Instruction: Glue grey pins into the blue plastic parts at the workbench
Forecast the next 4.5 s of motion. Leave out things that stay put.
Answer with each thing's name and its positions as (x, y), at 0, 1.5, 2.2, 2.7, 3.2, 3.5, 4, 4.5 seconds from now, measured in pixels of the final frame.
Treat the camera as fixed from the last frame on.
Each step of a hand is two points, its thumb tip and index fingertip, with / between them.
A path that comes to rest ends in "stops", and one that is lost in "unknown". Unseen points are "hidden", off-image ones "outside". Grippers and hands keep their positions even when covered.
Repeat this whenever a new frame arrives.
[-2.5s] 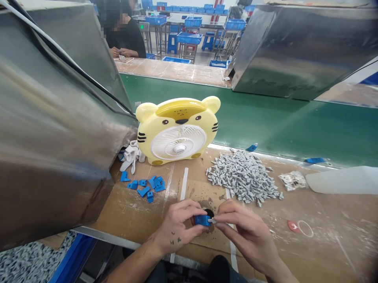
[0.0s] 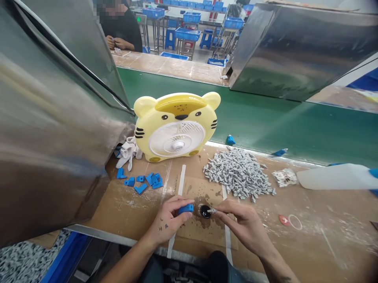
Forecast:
blue plastic part: (186, 208) (203, 209) (248, 145) stops
white glue bottle with blue nozzle: (337, 177) (337, 177) (337, 177) (357, 178) (304, 233) (250, 223) (247, 215) (249, 217)
small grey pin: (211, 211) (210, 209) (248, 138) stops
left hand: (191, 213)/(196, 202) (204, 213)/(210, 206) (155, 187)/(154, 174) (156, 186)/(155, 177) (157, 187)/(156, 178) stops
right hand: (216, 212)/(214, 214) (211, 210)/(209, 215) (252, 129)/(256, 128) (371, 170)/(375, 175) (299, 230)/(295, 215) (255, 237)/(253, 224) (253, 226)/(251, 218) (253, 227)/(251, 219)

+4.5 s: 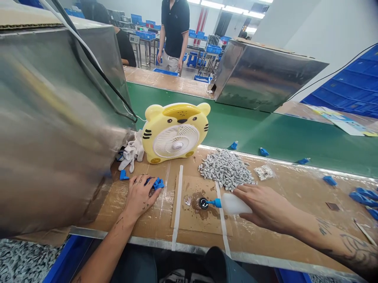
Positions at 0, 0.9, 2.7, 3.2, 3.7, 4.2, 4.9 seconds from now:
blue plastic part: hidden hidden hidden (161, 186) (177, 193) (179, 204) (188, 210)
white glue bottle with blue nozzle: (239, 204) (240, 206) (294, 160) stops
small grey pin: hidden hidden hidden hidden (213, 188) (206, 201) (203, 201)
left hand: (158, 187)/(157, 181) (158, 187)/(157, 180) (167, 189)/(164, 181) (162, 190)/(162, 183) (178, 196)/(178, 193) (187, 206)/(189, 206) (190, 217)/(194, 208)
right hand: (243, 211)/(241, 204) (243, 213)/(241, 207) (264, 175)/(259, 175) (200, 165)/(197, 168) (217, 190)/(212, 190) (211, 201)/(209, 206) (207, 200)/(205, 207)

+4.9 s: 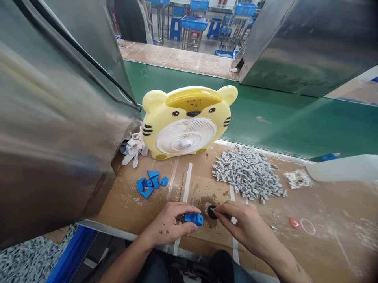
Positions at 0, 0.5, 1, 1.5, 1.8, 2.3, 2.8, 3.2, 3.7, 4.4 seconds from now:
blue plastic part: (194, 219) (199, 214) (207, 192) (213, 146) stops
blue plastic part: hidden hidden hidden hidden hidden hidden (165, 182) (176, 190) (196, 205) (195, 207)
small grey pin: (213, 210) (215, 218) (216, 193) hidden hidden hidden hidden hidden hidden hidden
small grey pin: hidden hidden hidden hidden hidden hidden hidden hidden (230, 202) (216, 213)
pile of grey pins: (247, 173) (247, 173) (247, 173) (247, 173) (247, 173) (258, 172) (270, 177) (260, 178) stops
left hand: (195, 228)/(201, 217) (202, 222)/(207, 213) (211, 199)/(214, 187) (159, 186)/(161, 178) (163, 185)/(165, 183) (164, 185)/(166, 182) (164, 185)/(165, 183) (178, 193)/(177, 190) (200, 209)/(202, 203) (195, 210)/(202, 204)
right hand: (217, 211)/(215, 217) (222, 222)/(219, 224) (218, 194)/(215, 198) (221, 143)/(219, 144) (217, 160)/(214, 160) (219, 167)/(217, 158) (232, 172)/(229, 164) (217, 163)/(212, 165) (234, 205)/(223, 202) (221, 215)/(215, 213)

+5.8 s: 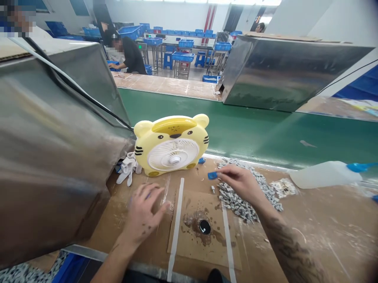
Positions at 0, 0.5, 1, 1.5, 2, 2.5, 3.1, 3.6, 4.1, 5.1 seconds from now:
blue plastic part: (213, 175) (207, 165) stops
blue plastic part: hidden hidden (152, 194) (155, 199) (186, 222) (195, 227) (215, 172) (211, 155) (207, 160) (207, 160)
blue plastic part: hidden hidden hidden (149, 215) (173, 227) (182, 232) (173, 201) (175, 198) (183, 205) (183, 211)
small grey pin: hidden hidden (218, 203) (209, 224) (208, 226) (205, 228) (220, 172) hidden hidden hidden
small grey pin: hidden hidden hidden hidden hidden hidden hidden hidden (219, 165) (212, 226)
left hand: (168, 201)/(165, 189) (150, 200)/(156, 193) (153, 198)/(156, 190) (154, 199)/(155, 190) (190, 229)/(191, 221) (199, 233)/(204, 226) (180, 185)/(179, 182) (180, 200)/(175, 190) (184, 208)/(181, 195) (187, 212)/(185, 208)
right hand: (216, 172)/(212, 174) (215, 177)/(213, 176) (215, 203)/(214, 201) (212, 228)/(207, 225) (213, 228)/(208, 225) (207, 230)/(204, 226) (219, 171)/(217, 172) (214, 154)/(212, 155) (220, 166)/(220, 166) (215, 228)/(210, 224)

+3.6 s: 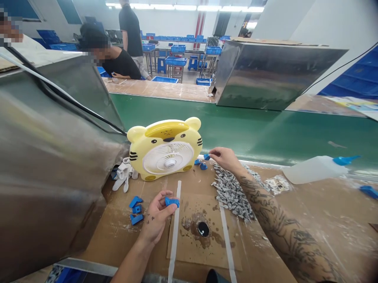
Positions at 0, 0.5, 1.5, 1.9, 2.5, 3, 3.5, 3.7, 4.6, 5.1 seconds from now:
blue plastic part: (172, 202) (180, 209) (180, 215) (184, 222) (190, 226) (208, 178) (207, 171) stops
blue plastic part: (137, 219) (137, 219) (137, 219) (137, 219) (137, 219) (139, 220) (142, 220) (157, 222) (189, 229) (196, 229)
small grey pin: hidden (216, 166) (210, 228) (207, 230) (198, 227) (213, 177) hidden hidden hidden hidden
small grey pin: hidden hidden (191, 191) (191, 191) (191, 191) (191, 191) (189, 191) (193, 193) (204, 230) (204, 229)
left hand: (178, 204)/(172, 194) (181, 212)/(178, 199) (184, 216)/(183, 212) (190, 227)/(187, 218) (190, 227)/(192, 224) (166, 205)/(163, 197) (144, 221)/(146, 209) (161, 227)/(164, 220) (188, 233)/(196, 223) (196, 234)/(203, 221)
right hand: (210, 155)/(208, 156) (216, 167)/(216, 168) (214, 231)/(208, 226) (214, 233)/(206, 228) (201, 230)/(193, 225) (210, 176)/(207, 176) (192, 192)/(191, 193) (194, 192)/(193, 195) (209, 230)/(209, 239) (213, 233)/(208, 233)

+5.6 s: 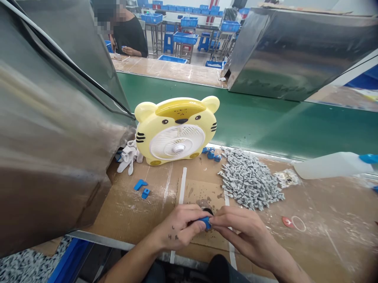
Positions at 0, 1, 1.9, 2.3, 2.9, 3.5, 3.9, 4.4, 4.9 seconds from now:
blue plastic part: (205, 223) (201, 200) (207, 160) stops
blue plastic part: (145, 193) (145, 193) (159, 197) (185, 209) (187, 208) (188, 211) (191, 219) (195, 224) (198, 221)
blue plastic part: (140, 184) (140, 184) (158, 199) (175, 210) (177, 212) (180, 216) (181, 227) (186, 232) (189, 229)
small grey pin: (211, 223) (211, 199) hidden hidden hidden hidden hidden hidden hidden
small grey pin: hidden hidden hidden hidden (222, 213) (213, 214) (215, 215) (203, 223) (204, 219)
left hand: (207, 225)/(216, 224) (202, 206)/(202, 190) (162, 181)/(165, 186) (194, 215)/(195, 209) (191, 211)/(193, 207) (193, 217)/(193, 214) (189, 212)/(191, 217) (196, 210)/(195, 220) (202, 208)/(202, 215)
right hand: (215, 226)/(210, 228) (212, 199)/(212, 201) (220, 171)/(217, 175) (233, 174)/(231, 174) (221, 216)/(219, 214) (217, 216)/(212, 217) (221, 218)/(218, 217) (207, 226)/(202, 228) (207, 223)/(203, 225)

